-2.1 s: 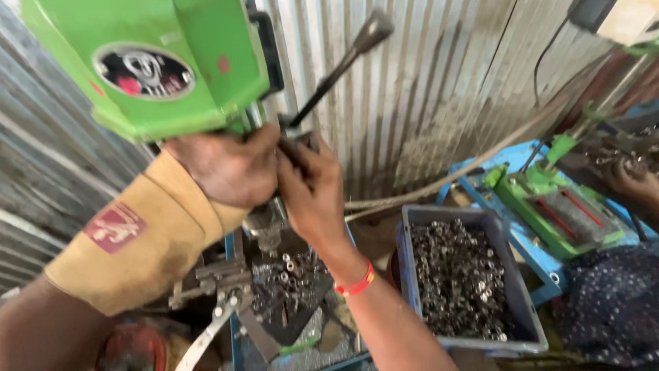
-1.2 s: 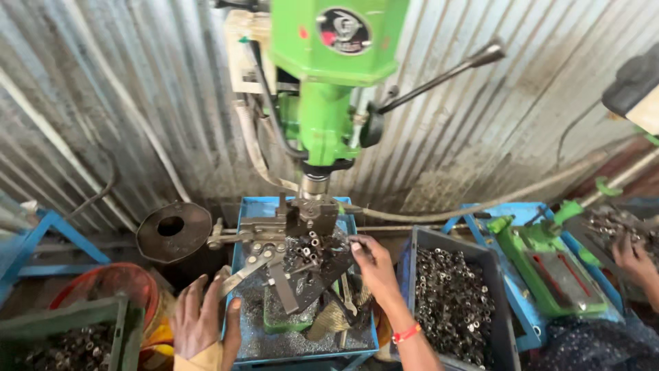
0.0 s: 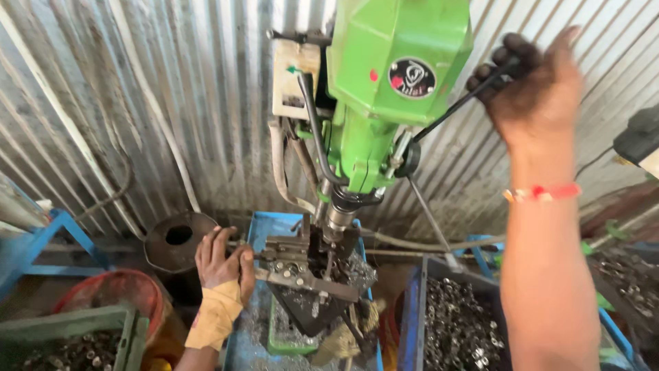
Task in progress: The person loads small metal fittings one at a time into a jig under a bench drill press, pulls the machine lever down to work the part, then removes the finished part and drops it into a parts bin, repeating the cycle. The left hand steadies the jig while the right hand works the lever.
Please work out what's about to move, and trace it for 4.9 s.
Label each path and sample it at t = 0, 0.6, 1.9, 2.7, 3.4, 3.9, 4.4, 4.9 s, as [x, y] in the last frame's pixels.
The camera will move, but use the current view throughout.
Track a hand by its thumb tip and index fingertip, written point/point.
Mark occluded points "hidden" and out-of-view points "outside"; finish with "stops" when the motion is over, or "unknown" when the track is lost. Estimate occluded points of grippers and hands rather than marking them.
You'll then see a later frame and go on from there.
black drill press feed lever: [458, 105] [473, 191] [461, 219] [493, 126] stops
silver jig clamp lever: [268, 276] [257, 286] [258, 289] [262, 313] [259, 317] [257, 317] [256, 314] [256, 308]
small metal fitting: hidden hidden hidden hidden hidden [355, 279] [323, 267] [323, 266]
left hand: [249, 255]/[250, 249] [237, 263]/[240, 254] [238, 265]/[237, 255] [250, 351]/[241, 320] [251, 348]/[239, 326] [247, 349]/[236, 326] [239, 342]/[233, 323] [236, 333]/[230, 319]
right hand: [580, 35]/[512, 49] [607, 210]/[543, 216] [558, 270]/[500, 270] [344, 257]/[338, 256] [368, 274]/[373, 265] [351, 284]/[362, 274] [332, 274]/[329, 265] [334, 272]/[332, 265]

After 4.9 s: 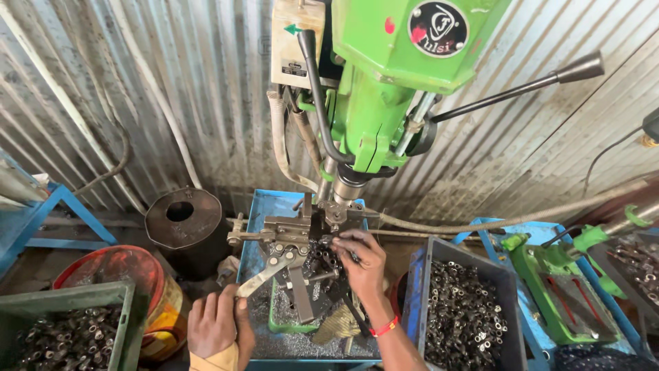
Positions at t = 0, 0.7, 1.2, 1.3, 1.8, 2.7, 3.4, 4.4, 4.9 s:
black drill press feed lever: [510, 95] [510, 95] [469, 172] [480, 77] [500, 147] [513, 166] [487, 167] [501, 94] [501, 94]
silver jig clamp lever: [262, 277] [260, 265] [264, 253] [264, 255] [262, 256] [261, 259] [261, 258] [259, 282] [256, 289]
small metal fitting: [328, 240] hidden hidden hidden hidden hidden hidden [327, 235] [273, 245]
left hand: [242, 300]/[236, 286] [240, 249]/[236, 229] [249, 221]/[243, 224] [250, 223]/[243, 227] [246, 225]/[239, 225] [246, 227]/[239, 227] [247, 227]/[238, 224] [246, 313]/[235, 292] [248, 313]/[236, 293]
right hand: [339, 247]/[336, 239] [383, 220]/[384, 211] [536, 20]/[482, 23] [631, 0]/[552, 20] [644, 176]/[558, 180] [595, 209]/[539, 212] [579, 219]/[524, 229] [339, 231]/[334, 233] [289, 247]/[296, 226]

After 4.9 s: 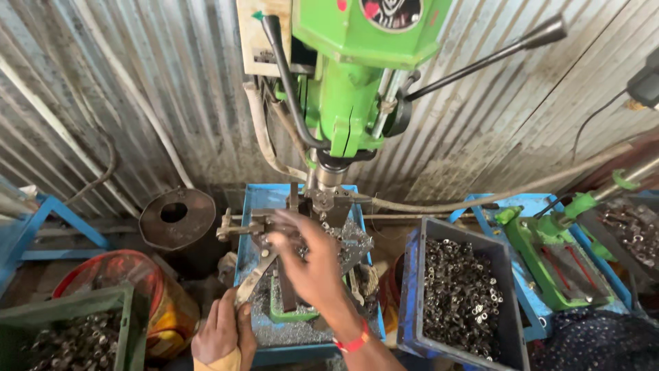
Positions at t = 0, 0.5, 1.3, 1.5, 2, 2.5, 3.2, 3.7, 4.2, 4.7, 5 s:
black drill press feed lever: [476, 66] [476, 66] [476, 66] [476, 66] [459, 71] [451, 129] [443, 141] [429, 119] [479, 65] stops
silver jig clamp lever: [252, 280] [254, 278] [253, 260] [254, 250] [251, 249] [254, 250] [253, 249] [254, 253] [256, 275] stops
small metal fitting: hidden [340, 240] hidden hidden hidden hidden hidden hidden [322, 219] [255, 237] hidden
left hand: [247, 304]/[233, 286] [246, 304]/[234, 286] [232, 258]/[218, 231] [238, 225]/[235, 221] [236, 222]/[233, 219] [235, 221]/[232, 218] [237, 221]/[233, 221] [230, 240]/[231, 221] [249, 308]/[236, 285] [256, 302]/[246, 282] [254, 307]/[241, 285]
right hand: [278, 238]/[284, 216] [344, 238]/[348, 234] [376, 206]/[370, 212] [424, 136]/[401, 140] [631, 11]/[538, 38] [598, 163]/[514, 166] [570, 192]/[499, 184] [556, 192]/[512, 155] [339, 217]/[331, 220] [263, 246]/[272, 215] [361, 242]/[367, 230]

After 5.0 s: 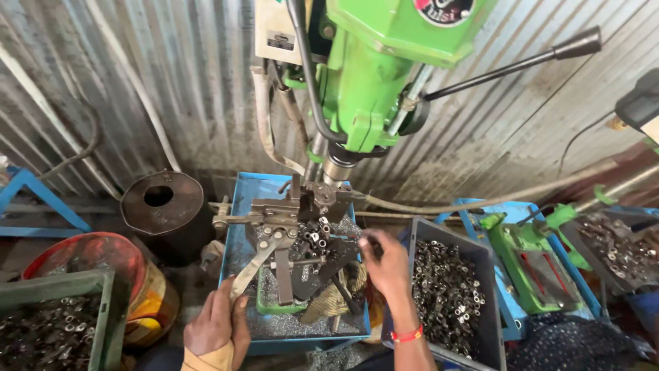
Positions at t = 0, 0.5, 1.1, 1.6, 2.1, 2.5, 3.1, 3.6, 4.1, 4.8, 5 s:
black drill press feed lever: [502, 71] [502, 71] [502, 71] [481, 81] [482, 116] [478, 131] [470, 139] [459, 145] [497, 75] stops
silver jig clamp lever: [250, 270] [249, 270] [240, 259] [253, 238] [252, 237] [252, 236] [252, 236] [252, 237] [252, 251] [253, 265] [248, 271]
small metal fitting: [351, 236] [346, 241] [317, 215] hidden hidden hidden hidden hidden hidden [343, 218] [215, 228]
left hand: [244, 301]/[231, 277] [240, 300]/[229, 278] [231, 266]/[211, 242] [237, 206]/[230, 204] [237, 206]/[230, 205] [237, 204]/[230, 202] [237, 205]/[230, 202] [238, 206]/[230, 205] [226, 254]/[219, 225] [243, 292]/[233, 276] [241, 294]/[234, 277]
right hand: [357, 241]/[364, 229] [343, 250]/[348, 236] [326, 221]/[326, 216] [472, 52]/[430, 56] [646, 119]/[554, 144] [602, 160]/[534, 169] [573, 188]/[518, 189] [557, 200]/[500, 210] [484, 152]/[485, 140] [346, 220]/[337, 220] [256, 234]/[261, 210]

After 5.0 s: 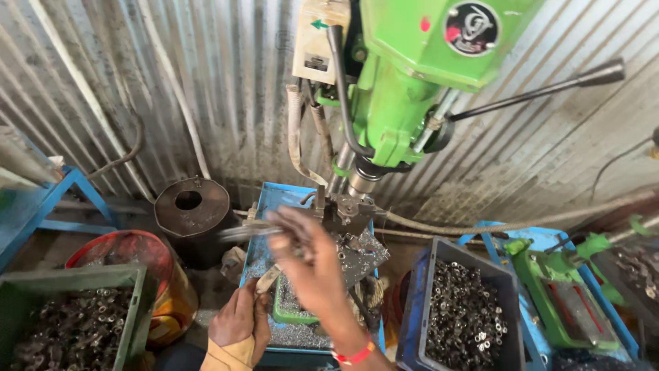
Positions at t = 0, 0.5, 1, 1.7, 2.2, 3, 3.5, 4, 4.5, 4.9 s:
black drill press feed lever: [527, 96] [527, 96] [527, 96] [527, 96] [527, 96] [527, 96] [527, 96] [511, 89] [502, 147] [500, 156]
silver jig clamp lever: [270, 277] [277, 280] [288, 284] [288, 284] [303, 265] [281, 261] [279, 246] stops
left hand: [262, 300]/[256, 282] [331, 231]/[342, 200] [419, 129]/[418, 127] [426, 131]/[422, 126] [331, 251]/[332, 229] [284, 288]/[269, 262] [265, 218]/[262, 209] [269, 212]/[259, 213] stops
right hand: [282, 241]/[288, 218] [428, 144]/[444, 132] [428, 138]/[443, 127] [423, 137]/[422, 126] [378, 228]/[386, 228] [342, 238]/[345, 225] [454, 149]/[434, 153] outside/[598, 50] [636, 176]/[571, 185] [618, 194]/[557, 201]

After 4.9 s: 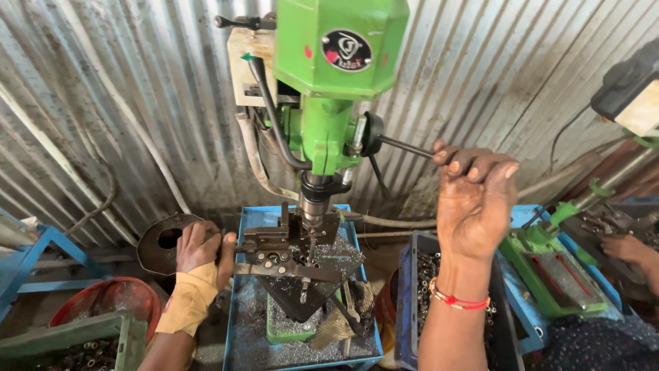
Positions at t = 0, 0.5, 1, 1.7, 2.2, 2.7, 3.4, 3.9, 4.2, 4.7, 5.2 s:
black drill press feed lever: [414, 149] [414, 157] [412, 167] [440, 92] [440, 92] [440, 92] [440, 92] [440, 92] [440, 92] [414, 59] [416, 141]
silver jig clamp lever: [249, 269] [246, 270] [246, 271] [249, 294] [250, 297] [250, 299] [251, 296] [252, 294] [245, 271] [248, 268] [249, 267]
small metal fitting: hidden hidden hidden [323, 240] [169, 249] hidden hidden hidden hidden hidden hidden
small metal fitting: hidden hidden hidden hidden hidden hidden [324, 245] [306, 240] hidden hidden hidden
left hand: [232, 238]/[224, 241] [233, 238]/[224, 242] [233, 238]/[224, 241] [244, 328]/[232, 298] [247, 319]/[236, 295] [246, 326]/[234, 298] [245, 325]/[232, 299] [246, 326]/[234, 299] [224, 289]/[217, 261] [226, 246]/[229, 240] [225, 245]/[229, 241]
right hand: [518, 167]/[474, 181] [511, 186]/[469, 196] [500, 204]/[459, 217] [336, 234]/[327, 241] [246, 256]/[255, 227] [322, 276]/[326, 262] [328, 248]/[335, 239] [310, 248]/[308, 241] [343, 224]/[355, 222] [453, 45]/[404, 56] [543, 152]/[476, 169]

